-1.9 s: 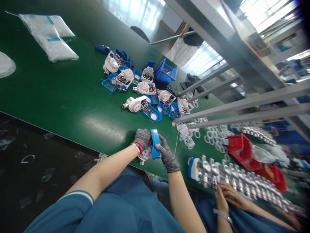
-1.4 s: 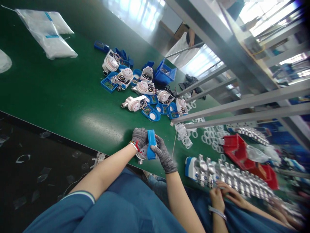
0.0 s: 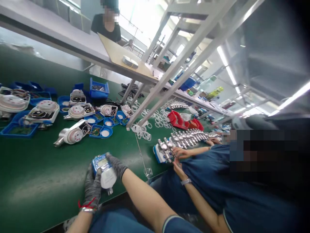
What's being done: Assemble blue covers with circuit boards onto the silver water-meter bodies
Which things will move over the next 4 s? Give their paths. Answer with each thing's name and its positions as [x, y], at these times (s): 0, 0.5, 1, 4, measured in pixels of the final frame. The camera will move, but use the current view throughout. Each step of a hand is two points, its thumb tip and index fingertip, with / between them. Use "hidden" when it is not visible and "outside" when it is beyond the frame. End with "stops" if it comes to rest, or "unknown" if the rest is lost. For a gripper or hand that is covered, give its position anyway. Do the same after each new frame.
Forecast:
silver water-meter body with white housing: [107, 177] [110, 162] [112, 173] [148, 154]
blue meter cover with circuit board: [102, 166] [111, 171] [111, 162] [141, 159]
left hand: [99, 168]/[95, 162] [109, 171]/[99, 163] [119, 158]/[113, 150] [107, 214]/[107, 209]
right hand: [108, 152]/[102, 161] [119, 164]/[120, 157] [123, 150]/[119, 150] [120, 195]/[120, 178]

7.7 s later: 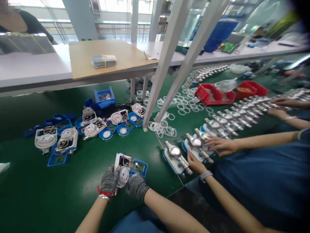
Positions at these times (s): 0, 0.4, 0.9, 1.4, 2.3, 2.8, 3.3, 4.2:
silver water-meter body with white housing: [123, 171] [125, 176] [122, 176] [122, 177] [123, 177] [122, 179] [119, 183] [118, 180]
small white ring: hidden [129, 157] [128, 149] [123, 158] hidden hidden hidden hidden
translucent white gasket ring: hidden hidden hidden hidden hidden [154, 141] [123, 183] [122, 184]
left hand: [118, 167]/[117, 168] [119, 173]/[119, 175] [115, 170]/[115, 170] [115, 169]/[114, 169] [118, 166]/[119, 166] [118, 167]/[118, 165] [115, 168]/[114, 168] [114, 183]/[118, 183]
right hand: [126, 189]/[129, 184] [130, 160]/[128, 156] [130, 148]/[130, 148] [125, 158]/[125, 157] [147, 137]/[148, 135] [152, 143]/[154, 141] [132, 166]/[133, 171] [125, 174]/[126, 176]

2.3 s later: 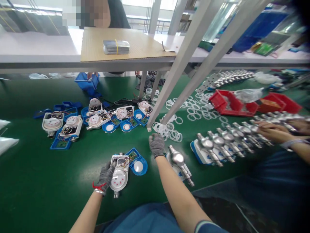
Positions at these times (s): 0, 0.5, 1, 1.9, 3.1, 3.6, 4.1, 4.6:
silver water-meter body with white housing: [119, 173] [119, 174] [118, 175] [117, 172] [122, 180] [119, 183] [114, 190] [115, 191]
blue meter cover with circuit board: [137, 162] [137, 162] [137, 162] [137, 162] [122, 171] [118, 175] [109, 177] [111, 176]
translucent white gasket ring: hidden [157, 142] [119, 179] [118, 179] hidden hidden hidden hidden
left hand: [117, 161]/[117, 161] [116, 162]/[116, 160] [112, 162]/[112, 162] [110, 177]/[114, 178] [118, 164]/[117, 160] [116, 171]/[112, 165] [104, 181]/[103, 172] [108, 175]/[105, 171]
right hand: [150, 137]/[151, 135] [154, 144]/[156, 142] [130, 163]/[131, 169] [122, 170]/[123, 173] [125, 170]/[122, 158] [119, 175]/[119, 160] [112, 189]/[113, 168] [112, 189]/[114, 168]

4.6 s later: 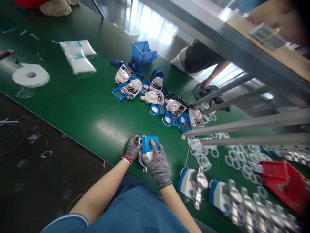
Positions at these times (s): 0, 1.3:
silver water-meter body with white housing: [143, 157] [153, 143]
left hand: [146, 143]/[141, 137] [147, 151]/[142, 140]
right hand: [145, 155]/[153, 142] [161, 145]/[157, 142]

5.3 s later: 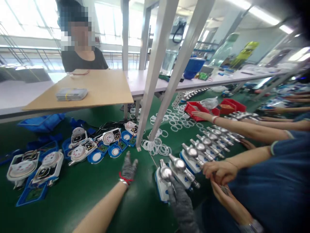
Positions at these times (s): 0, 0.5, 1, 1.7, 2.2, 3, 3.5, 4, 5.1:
silver water-meter body with white housing: [111, 137] [115, 146] [121, 159] [87, 226] [87, 220] outside [85, 231] hidden outside
blue meter cover with circuit board: [118, 149] [118, 149] [132, 169] [112, 213] [105, 213] stops
small white ring: hidden hidden hidden [110, 221] [126, 211] [119, 185] [96, 193] hidden hidden
right hand: [169, 187]/[166, 170] [210, 179]/[201, 168] [145, 192]/[141, 174] outside/[112, 227] [127, 210]/[125, 202] [136, 187]/[136, 189] [99, 189]/[100, 191] [99, 203]/[99, 204] unknown

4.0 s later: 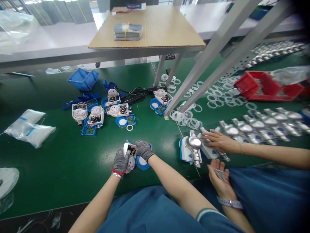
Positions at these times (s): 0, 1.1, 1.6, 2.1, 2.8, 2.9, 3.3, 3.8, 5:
translucent white gasket ring: hidden hidden hidden hidden [173, 126] [162, 136] [124, 168] stops
translucent white gasket ring: hidden hidden hidden hidden [161, 128] [150, 128] stops

